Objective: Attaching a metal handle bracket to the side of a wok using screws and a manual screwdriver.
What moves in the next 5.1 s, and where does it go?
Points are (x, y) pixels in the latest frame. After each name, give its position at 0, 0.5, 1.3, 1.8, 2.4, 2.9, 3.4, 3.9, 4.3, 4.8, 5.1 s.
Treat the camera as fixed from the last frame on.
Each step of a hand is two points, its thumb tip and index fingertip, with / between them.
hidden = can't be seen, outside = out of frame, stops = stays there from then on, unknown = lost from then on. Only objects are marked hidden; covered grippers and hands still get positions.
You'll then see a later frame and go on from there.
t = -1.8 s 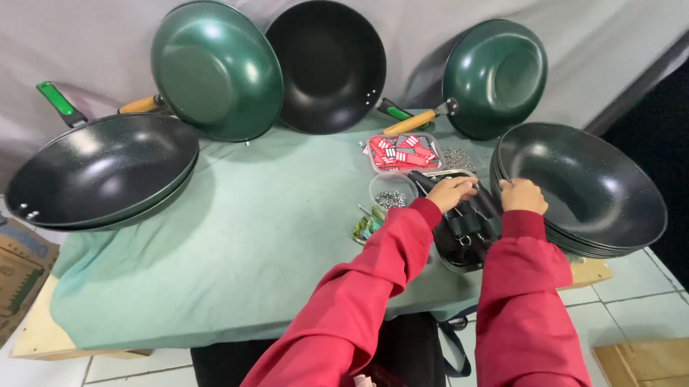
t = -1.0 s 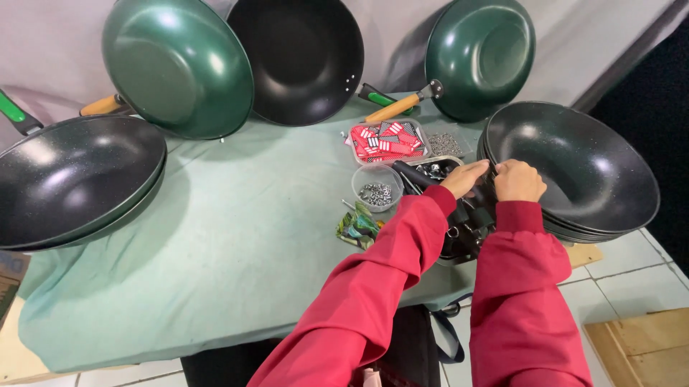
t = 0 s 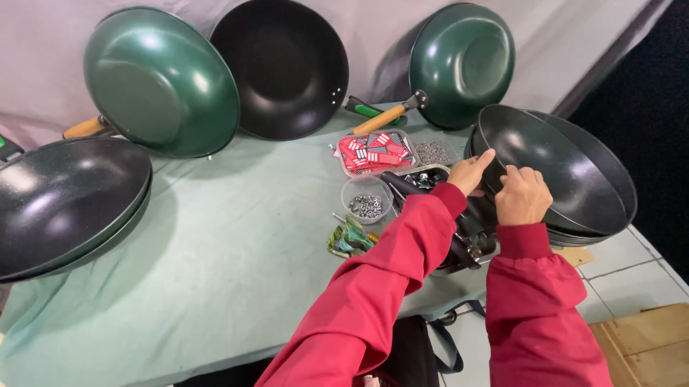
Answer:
green wok without handle: (551, 172) (510, 142) (287, 176) (275, 188) (270, 192) (246, 185) (224, 203) (237, 227) (239, 206) stops
left hand: (499, 151)/(483, 160) (458, 155)/(440, 144) (258, 223)/(247, 220) (252, 238)/(249, 237) (249, 242)/(242, 240) (236, 230)/(237, 239) (177, 250)/(193, 253) (196, 276)/(208, 261) (245, 249)/(233, 240) (241, 250)/(252, 244) (241, 251)/(252, 245)
right hand: (505, 175)/(510, 171) (460, 174)/(465, 172) (278, 239)/(266, 237) (265, 249)/(261, 247) (270, 235)/(266, 237) (271, 250)/(263, 235) (259, 289)/(279, 252) (305, 260)/(296, 237) (316, 233)/(301, 204) (324, 226)/(312, 209) (406, 207)/(398, 199)

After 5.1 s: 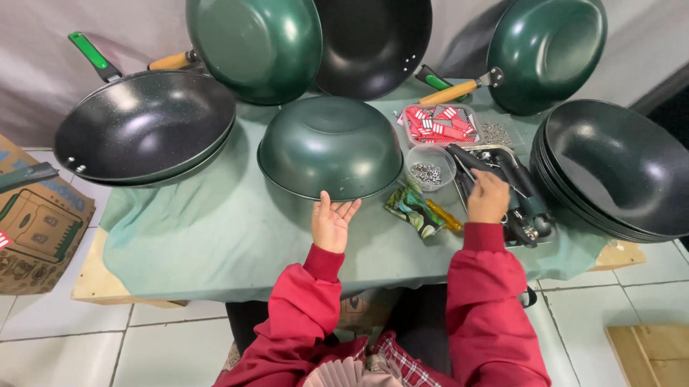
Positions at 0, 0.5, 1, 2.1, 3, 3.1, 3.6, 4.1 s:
green wok without handle: (331, 147) (331, 144) (331, 145) (330, 154) (326, 156) (327, 159) stops
metal handle bracket: hidden hidden hidden (380, 217) (363, 194) (358, 198) (347, 209) (350, 207)
left hand: (323, 192)/(333, 189) (322, 191)/(330, 187) (322, 193)/(329, 188) (342, 203)/(344, 196) (339, 194)/(352, 192) (342, 202)/(352, 199) (349, 202)/(344, 197) (349, 201)/(343, 195)
right hand: (479, 179)/(473, 170) (494, 159)/(493, 156) (497, 149)/(497, 148) (388, 215)/(380, 197) (363, 205)/(364, 197) (356, 210)/(358, 204) (347, 228)/(343, 211) (364, 211)/(344, 209)

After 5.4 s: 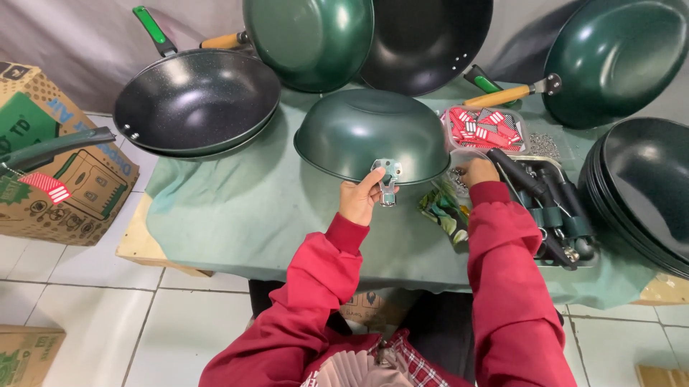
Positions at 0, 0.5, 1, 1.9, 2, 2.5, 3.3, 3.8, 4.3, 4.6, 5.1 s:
metal handle bracket: (386, 178) (388, 181) (384, 182) (382, 187) (383, 187) (383, 189) (384, 190) (384, 189) (384, 190) (384, 193) (382, 196)
left hand: (387, 171)/(383, 169) (390, 174)/(385, 173) (385, 174)/(381, 174) (387, 177)/(382, 181) (386, 174)/(382, 179) (389, 177)/(382, 184) (384, 180)/(382, 182) (383, 181)/(381, 180) (383, 182)/(380, 178) (386, 184)/(383, 186) (383, 183)/(382, 191)
right hand: (461, 177)/(459, 168) (466, 176)/(463, 175) (468, 166)/(471, 157) (388, 187)/(388, 179) (388, 188)/(388, 180) (392, 190)/(392, 183) (472, 187)/(469, 179) (469, 178)/(463, 176) (465, 160)/(469, 155) (408, 167)/(406, 161) (386, 178)/(380, 175)

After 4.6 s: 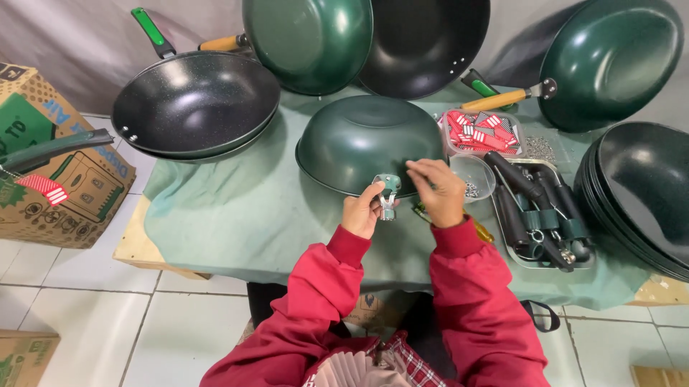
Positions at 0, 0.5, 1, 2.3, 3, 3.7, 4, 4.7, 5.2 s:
left hand: (388, 185)/(386, 187) (385, 184)/(384, 192) (387, 184)/(385, 191) (385, 185)/(383, 192) (384, 184)/(382, 191) (386, 184)/(383, 192) (385, 184)/(382, 190) (385, 183)/(383, 190) (381, 167)/(379, 176)
right hand: (411, 169)/(408, 162) (389, 179)/(383, 176) (390, 180)/(384, 175) (390, 179)/(383, 178) (384, 181)/(385, 175) (385, 180)/(384, 177) (386, 180)/(385, 178) (387, 177)/(384, 176) (394, 165)/(382, 163)

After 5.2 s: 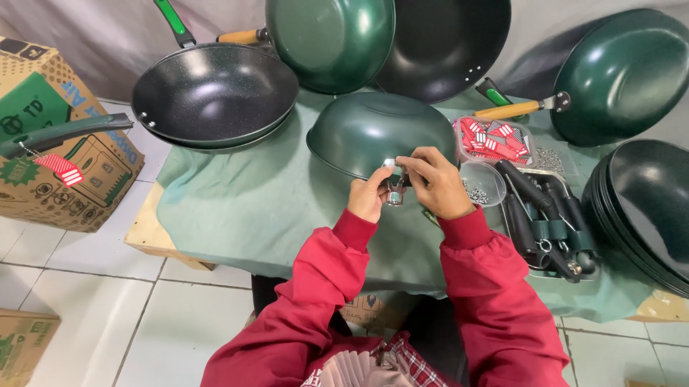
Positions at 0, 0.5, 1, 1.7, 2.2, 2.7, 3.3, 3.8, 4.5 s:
right hand: (410, 164)/(399, 161) (428, 166)/(405, 163) (429, 163)/(409, 161) (428, 165)/(407, 166) (409, 162)/(398, 162) (405, 164)/(399, 165) (401, 164)/(401, 164) (467, 149)/(468, 144) (467, 179)/(470, 179)

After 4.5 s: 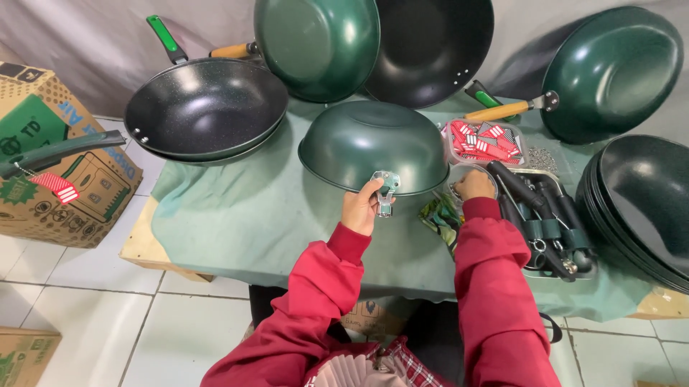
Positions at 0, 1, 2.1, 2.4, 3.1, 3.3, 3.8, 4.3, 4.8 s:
green wok without handle: (374, 147) (373, 136) (378, 122) (375, 127) stops
metal handle bracket: (385, 190) (384, 173) (383, 166) (381, 173) (381, 175) (382, 175) stops
left hand: (384, 182)/(380, 177) (387, 166)/(381, 171) (383, 160)/(381, 154) (379, 171)/(377, 157) (384, 170)/(377, 152) (382, 170)/(375, 153) (389, 170)/(382, 156) stops
right hand: (459, 184)/(462, 183) (401, 164)/(399, 152) (395, 169)/(399, 155) (393, 168)/(396, 156) (393, 172)/(396, 156) (391, 172)/(395, 155) (393, 173)/(399, 153) (392, 173)/(397, 154) (400, 180)/(401, 178)

